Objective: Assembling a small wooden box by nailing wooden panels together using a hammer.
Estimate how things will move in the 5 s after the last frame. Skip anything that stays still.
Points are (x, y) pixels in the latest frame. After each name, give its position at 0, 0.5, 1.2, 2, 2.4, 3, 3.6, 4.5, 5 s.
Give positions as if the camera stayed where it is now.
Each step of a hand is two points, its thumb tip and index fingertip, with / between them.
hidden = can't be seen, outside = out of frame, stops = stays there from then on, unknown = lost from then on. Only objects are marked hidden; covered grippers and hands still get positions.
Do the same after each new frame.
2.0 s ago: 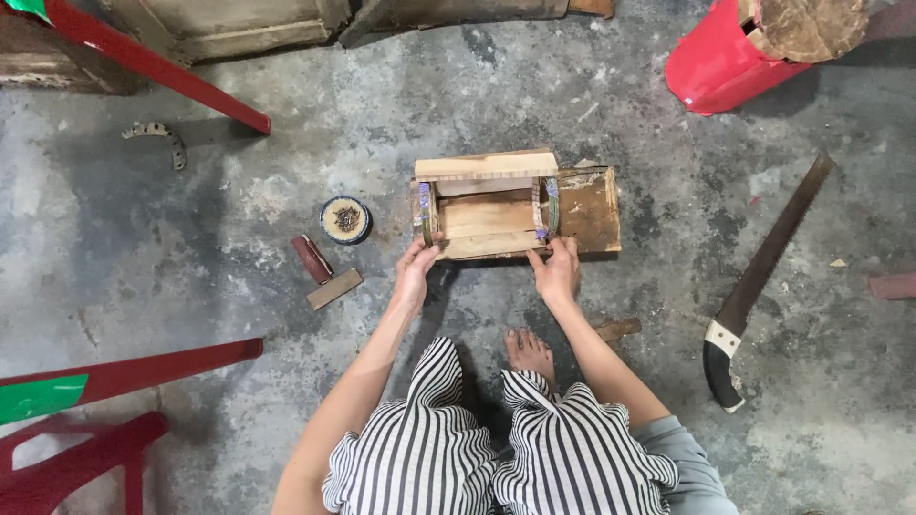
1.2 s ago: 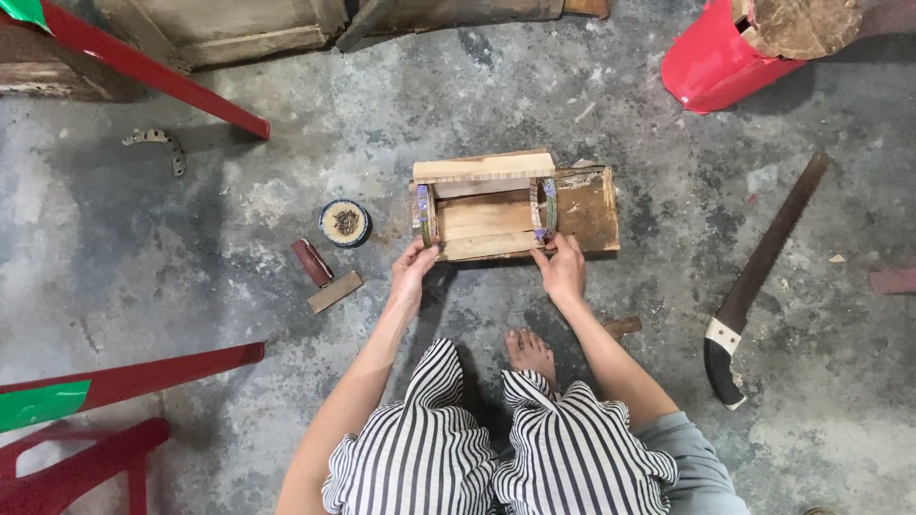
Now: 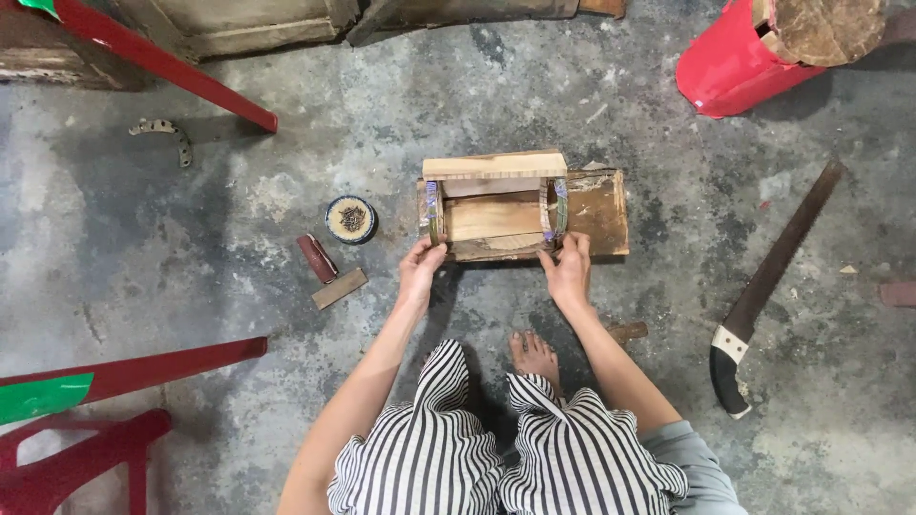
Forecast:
small slatted wooden box with round ends: (494, 197) (490, 197) (493, 196) (496, 200) (495, 198) (503, 176) (497, 173) (492, 165) (499, 167)
loose weathered wooden slat: (498, 248) (492, 246) (495, 245) (497, 248) (495, 245) (497, 228) stops
left hand: (445, 247)/(442, 237) (443, 246)/(441, 238) (444, 248)/(441, 236) (440, 252)/(444, 240) (441, 246)/(444, 235) (441, 222)/(442, 214) (443, 221)/(445, 216) (427, 167)/(436, 163) (434, 180)/(440, 167)
right hand: (539, 252)/(559, 241) (535, 253)/(551, 241) (540, 249)/(552, 240) (535, 256)/(552, 239) (561, 235)/(554, 226) (561, 222)/(555, 211) (541, 241)/(572, 200) (561, 172)/(554, 170) (561, 192)/(554, 191)

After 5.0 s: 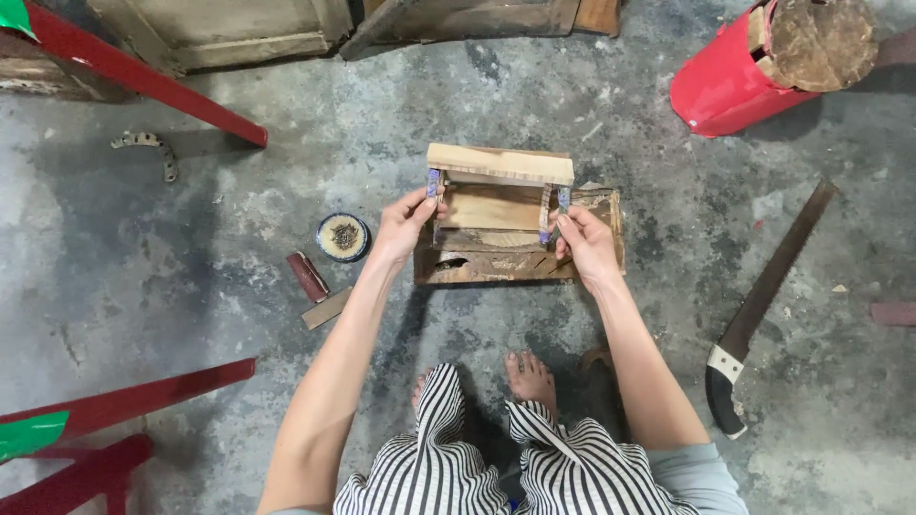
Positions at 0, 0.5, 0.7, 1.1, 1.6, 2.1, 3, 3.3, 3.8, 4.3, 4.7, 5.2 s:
small slatted wooden box with round ends: (499, 189) (503, 203) (502, 208) (501, 209) (503, 213) stops
left hand: (434, 200)/(440, 187) (436, 237)/(441, 225) (437, 243)/(442, 229) (421, 259)/(429, 232) (427, 239)/(429, 236) (426, 241)/(427, 240) (427, 239)/(431, 239) (427, 242)/(429, 240) (427, 242)/(429, 239) (424, 240)/(425, 243) stops
right hand: (561, 215)/(554, 213) (565, 245)/(557, 243) (564, 249)/(556, 249) (562, 255)/(553, 255) (562, 262)/(552, 262) stops

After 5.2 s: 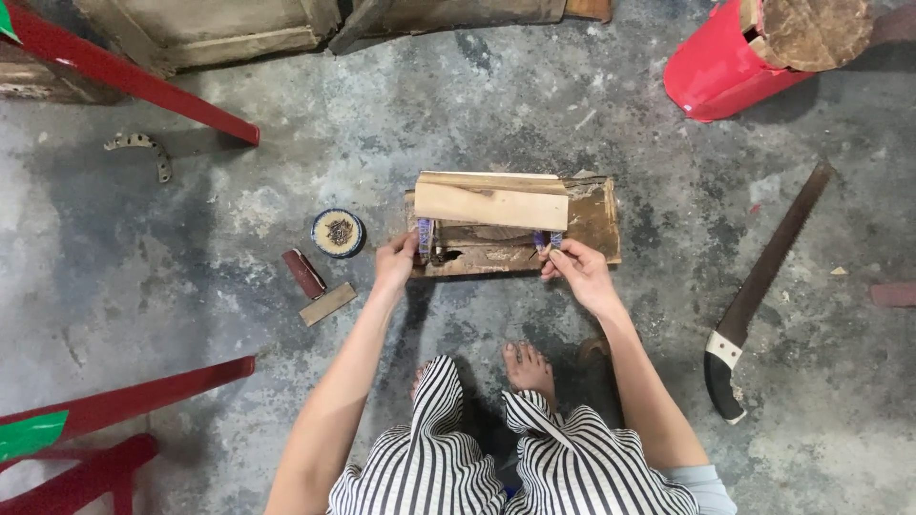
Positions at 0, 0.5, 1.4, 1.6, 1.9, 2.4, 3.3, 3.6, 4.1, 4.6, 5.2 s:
small slatted wooden box with round ends: (491, 207) (490, 205) (485, 208) (483, 205) (485, 210) (488, 212) (495, 210) (508, 210) (515, 212) stops
left hand: (414, 234)/(414, 235) (507, 271)/(511, 259) (528, 251)/(529, 243) (528, 246)/(527, 242) (530, 247)/(526, 244) (525, 250)/(526, 245) (469, 294)/(478, 288) (363, 319)/(367, 311) (337, 232)/(341, 228) (343, 227)/(339, 226) (336, 228)/(336, 227)
right hand: (553, 250)/(545, 251) (550, 249)/(544, 250) (544, 252)/(540, 250) (559, 263)/(548, 240) (553, 229)/(552, 215) (562, 217)/(550, 215) (567, 210)/(557, 213) (576, 206)/(564, 208) (573, 206)/(561, 208) stops

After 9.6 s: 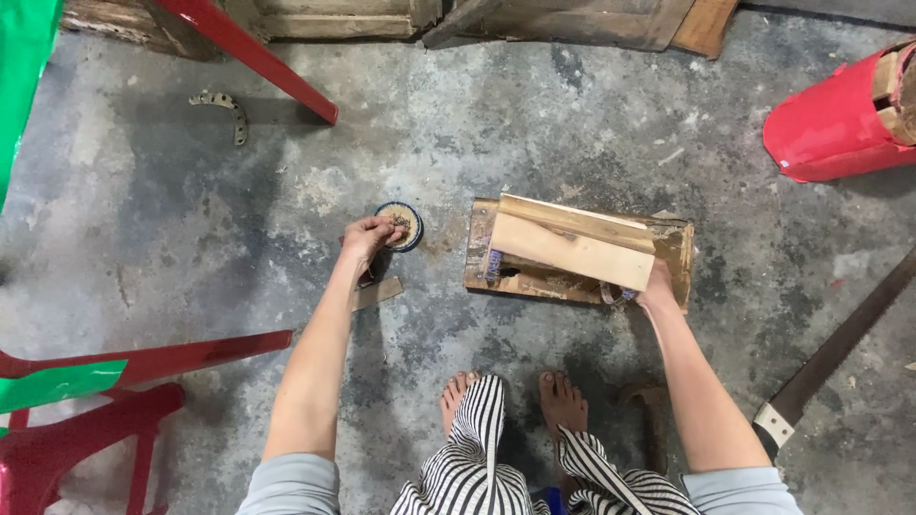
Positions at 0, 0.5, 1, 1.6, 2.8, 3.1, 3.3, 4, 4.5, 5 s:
small slatted wooden box with round ends: (572, 248) (552, 241) (546, 236) (541, 235) (538, 233) (539, 234) (541, 233) (547, 233) (541, 235) (539, 237)
left hand: (392, 228)/(391, 220) (384, 227)/(381, 219) (538, 339)/(540, 329) (578, 268)/(569, 255) (584, 272)/(576, 261) (584, 273)/(576, 263) (585, 272)/(577, 262) stops
right hand: (628, 250)/(617, 250) (630, 251)/(619, 249) (614, 248)/(608, 246) (614, 246)/(605, 243) (613, 243)/(602, 240) (619, 244)/(607, 241) (603, 256)/(602, 245) (607, 266)/(611, 255) (605, 273)/(608, 258) (598, 274)/(604, 259)

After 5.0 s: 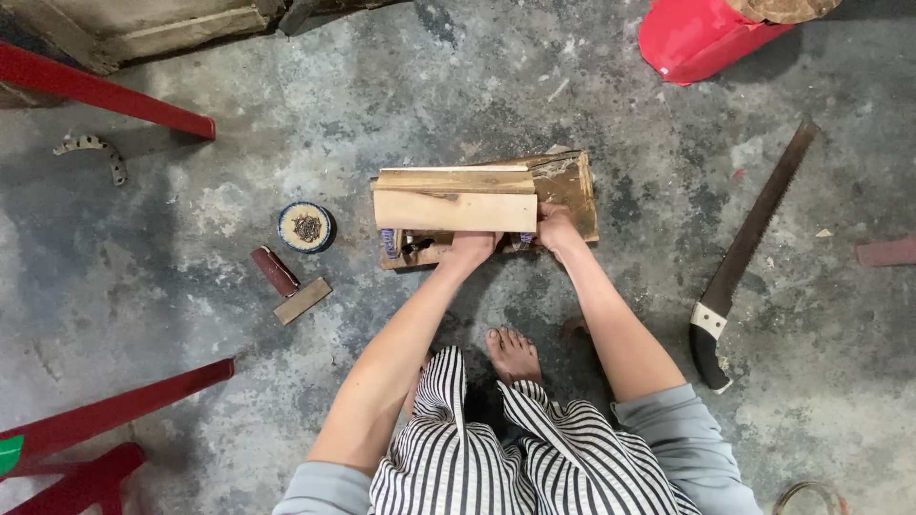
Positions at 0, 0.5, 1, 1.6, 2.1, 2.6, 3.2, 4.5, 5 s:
rusty claw hammer: (577, 330) (577, 330) (577, 330) (577, 330) (577, 330) (577, 330) (590, 336) (557, 232) (552, 224)
right hand: (523, 227)/(525, 211) (528, 228)/(527, 211) (526, 228)/(524, 213) (519, 222)/(522, 210) (521, 219)/(523, 209) (564, 228)/(553, 213) (586, 370)/(613, 351) (547, 243)/(559, 223) (535, 235)/(545, 217)

